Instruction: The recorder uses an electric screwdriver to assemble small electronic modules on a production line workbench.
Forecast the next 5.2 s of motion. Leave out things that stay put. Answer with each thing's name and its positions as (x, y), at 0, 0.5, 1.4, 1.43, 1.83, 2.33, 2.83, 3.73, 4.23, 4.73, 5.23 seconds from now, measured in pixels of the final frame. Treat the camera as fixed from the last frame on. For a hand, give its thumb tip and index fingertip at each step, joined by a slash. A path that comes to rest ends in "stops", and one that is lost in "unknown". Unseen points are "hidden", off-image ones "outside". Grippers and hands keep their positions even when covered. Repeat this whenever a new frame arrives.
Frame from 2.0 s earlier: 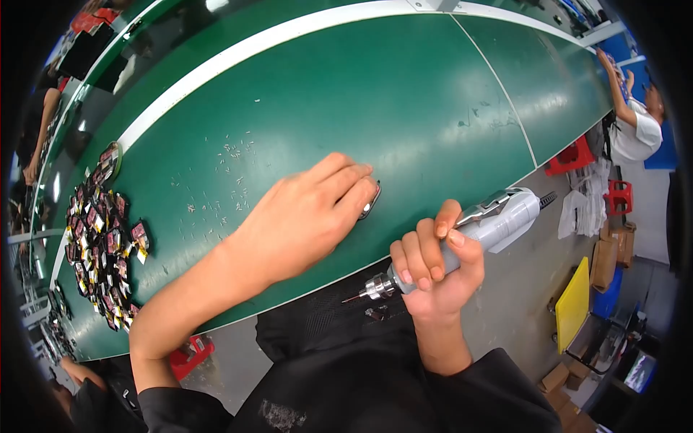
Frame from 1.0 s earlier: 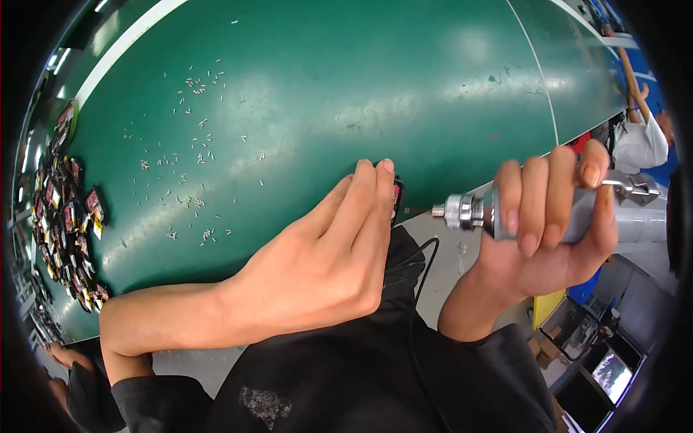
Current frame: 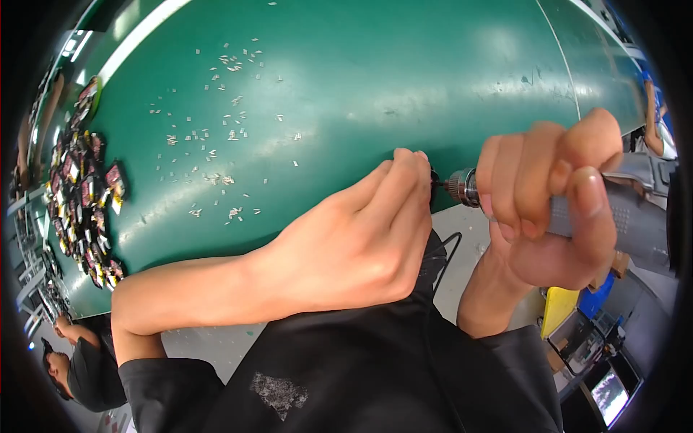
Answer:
grey electric screwdriver: (563, 198) (597, 197) (521, 167) (523, 168) (519, 166) (517, 163) (520, 160) (514, 160) (508, 166) (524, 167) (517, 164)
small black electronic module: (87, 96) (87, 96) (95, 99) (98, 96) (93, 103) (45, 161) (63, 233) hidden hidden hidden hidden
left hand: (379, 219)/(400, 184) (337, 229)/(348, 185) (95, 122)/(93, 99) (95, 122)/(94, 102) (91, 117)/(87, 106) (40, 175)/(43, 155) (64, 240)/(56, 230) unknown
right hand: (593, 173)/(573, 177) (617, 209)/(605, 182) (524, 145)/(515, 147) (524, 146)/(515, 148) (528, 145)/(517, 147) (526, 141)/(519, 143) (525, 134)/(521, 136) (541, 132)/(532, 133) (541, 140)/(534, 135) (550, 140)/(541, 137) (543, 138)/(534, 136)

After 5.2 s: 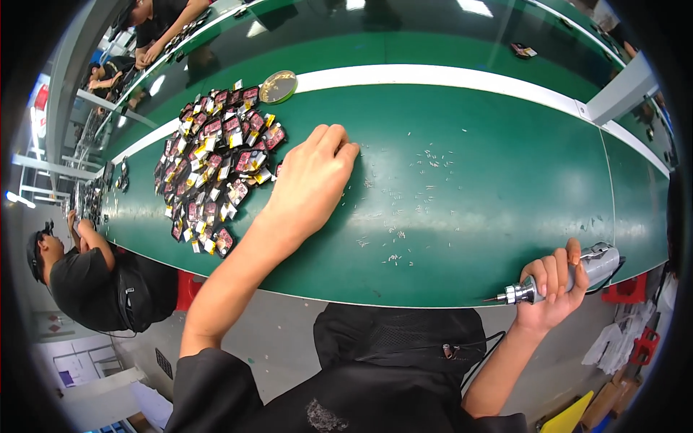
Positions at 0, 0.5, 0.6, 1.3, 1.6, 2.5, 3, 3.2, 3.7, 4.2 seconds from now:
grey electric screwdriver: (563, 277) (562, 278) (561, 279) (559, 313) (544, 320) (556, 313) (558, 282) (559, 281) (564, 291) (550, 316)
small black electronic module: (523, 50) (523, 50) (523, 50) (523, 50) (523, 50) (523, 50) (523, 50) (543, 81) (581, 175) (575, 253)
tiny silver screw: hidden hidden hidden (442, 314) (435, 322) (462, 313) hidden hidden hidden (471, 331)
left hand: (345, 159)/(349, 148) (347, 154)/(347, 148) (348, 155)/(346, 150) (432, 319)/(434, 315) (430, 318)/(439, 322) (451, 313)/(448, 316) (467, 56)/(456, 42) (473, 52)/(461, 36) (505, 194)/(530, 177) (500, 252)/(517, 239)
right hand: (582, 262)/(577, 260) (580, 260)/(576, 258) (579, 261)/(576, 259) (603, 305)/(598, 300) (586, 312)/(579, 303) (580, 304)/(573, 299) (568, 269)/(562, 269) (562, 272)/(556, 272) (564, 283)/(556, 284) (546, 311)/(538, 309)

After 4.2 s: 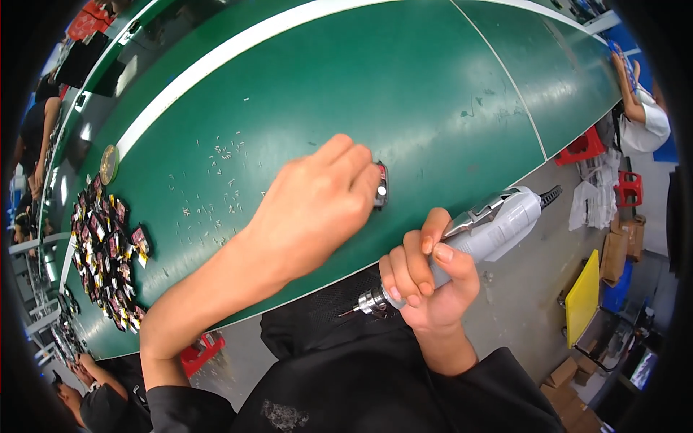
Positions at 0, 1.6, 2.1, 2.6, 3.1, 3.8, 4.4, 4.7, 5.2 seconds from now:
grey electric screwdriver: (455, 251) (480, 193) (478, 175) (462, 217) (526, 187) (449, 194) (449, 197) (442, 198) (406, 268)
small black electronic module: (379, 185) hidden (365, 232) (361, 235) hidden hidden hidden hidden hidden
tiny silver screw: (341, 315) (385, 227) (386, 227) hidden hidden hidden hidden hidden hidden
right hand: (445, 246)/(431, 249) (521, 155)/(496, 149) (510, 131)/(490, 130) (495, 194)/(483, 201) (532, 188)/(526, 168) (456, 171)/(446, 166) (458, 176)/(447, 177) (454, 166)/(441, 168) (467, 233)/(447, 216)

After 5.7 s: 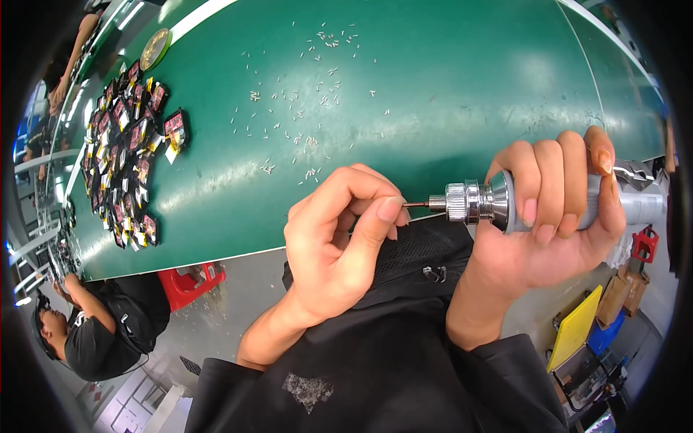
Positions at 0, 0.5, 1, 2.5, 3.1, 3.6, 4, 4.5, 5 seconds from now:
grey electric screwdriver: (558, 200) (585, 181) (568, 163) (545, 214) (604, 177) (597, 171) (607, 159) (562, 149) (557, 157)
small black electronic module: hidden hidden hidden (576, 135) (549, 127) (537, 117) hidden hidden hidden
tiny silver screw: (405, 205) (435, 181) (440, 171) hidden (511, 162) hidden hidden hidden hidden
left hand: (396, 202)/(393, 202) (363, 146)/(373, 132) outside (451, 190)/(468, 161) (437, 193)/(471, 163) (447, 198)/(471, 168) (457, 221)/(465, 184) (99, 155)/(86, 137) (242, 62)/(239, 55)
right hand: (616, 185)/(609, 166) (619, 166)/(612, 154) (569, 145)/(559, 140) (519, 212)/(510, 206) (637, 165)/(629, 154) (632, 158)/(617, 161) (618, 169)/(607, 161) (576, 126)/(570, 125) (566, 135)/(556, 135)

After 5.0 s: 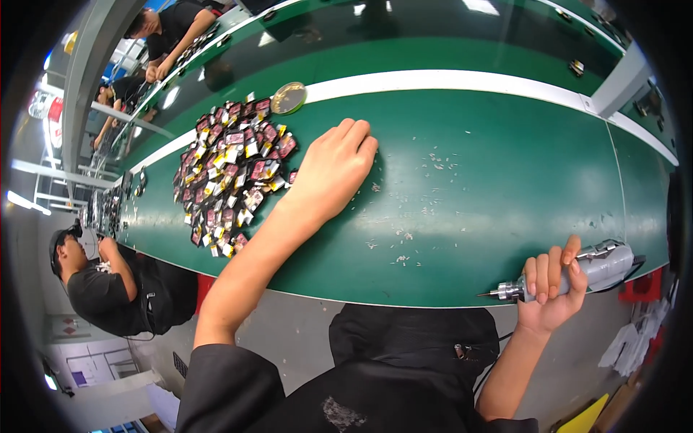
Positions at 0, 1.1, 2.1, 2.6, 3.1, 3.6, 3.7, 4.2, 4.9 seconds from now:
grey electric screwdriver: (566, 276) (554, 302) (578, 281) (577, 274) (575, 275) (570, 299) (564, 310) (557, 318) (541, 320)
small black electronic module: (576, 67) (576, 67) (576, 67) (554, 59) (550, 69) (578, 227) (574, 231) (565, 246) (550, 268)
tiny silver screw: hidden (453, 298) (492, 278) (491, 290) (490, 302) (489, 315) (482, 325) (473, 330) hidden
left hand: (368, 152)/(368, 146) (448, 293)/(451, 298) (500, 253)/(510, 238) (543, 71)/(538, 58) (532, 71)/(535, 65) (521, 236)/(541, 220) (522, 243)/(533, 224) (535, 225)/(544, 216) (486, 290)/(510, 274)
right hand: (576, 261)/(570, 260) (596, 287)/(589, 279) (589, 267)/(585, 265) (574, 266)/(567, 264) (571, 268)/(565, 266) (570, 291)/(563, 291) (563, 304)/(556, 304) (557, 305)/(549, 306) (528, 314)/(524, 309)

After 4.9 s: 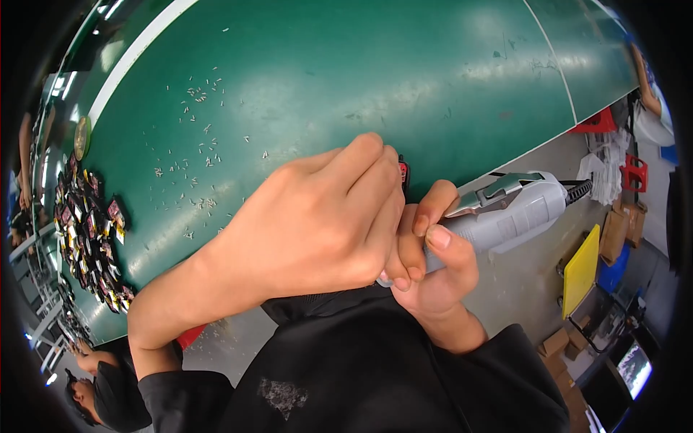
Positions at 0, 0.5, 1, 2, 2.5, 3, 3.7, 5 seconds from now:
grey electric screwdriver: (466, 231) (469, 228) (547, 185) (526, 165) (561, 138) (491, 134) (498, 140) (467, 271)
small black electronic module: (402, 175) (403, 184) (387, 184) (371, 194) (88, 262) hidden hidden hidden
left hand: (355, 212)/(379, 175) (354, 209)/(382, 173) (356, 206)/(378, 173) (361, 215)/(384, 174) (162, 220)/(146, 198) (110, 193)/(96, 173) (135, 166)/(127, 172) (273, 283)/(290, 275)
right hand: (437, 229)/(427, 223) (450, 226)/(436, 218) (631, 170)/(602, 145) (588, 124)/(559, 137) (575, 116)/(560, 102) (503, 106)/(488, 105) (509, 110)/(498, 109) (571, 236)/(556, 223)

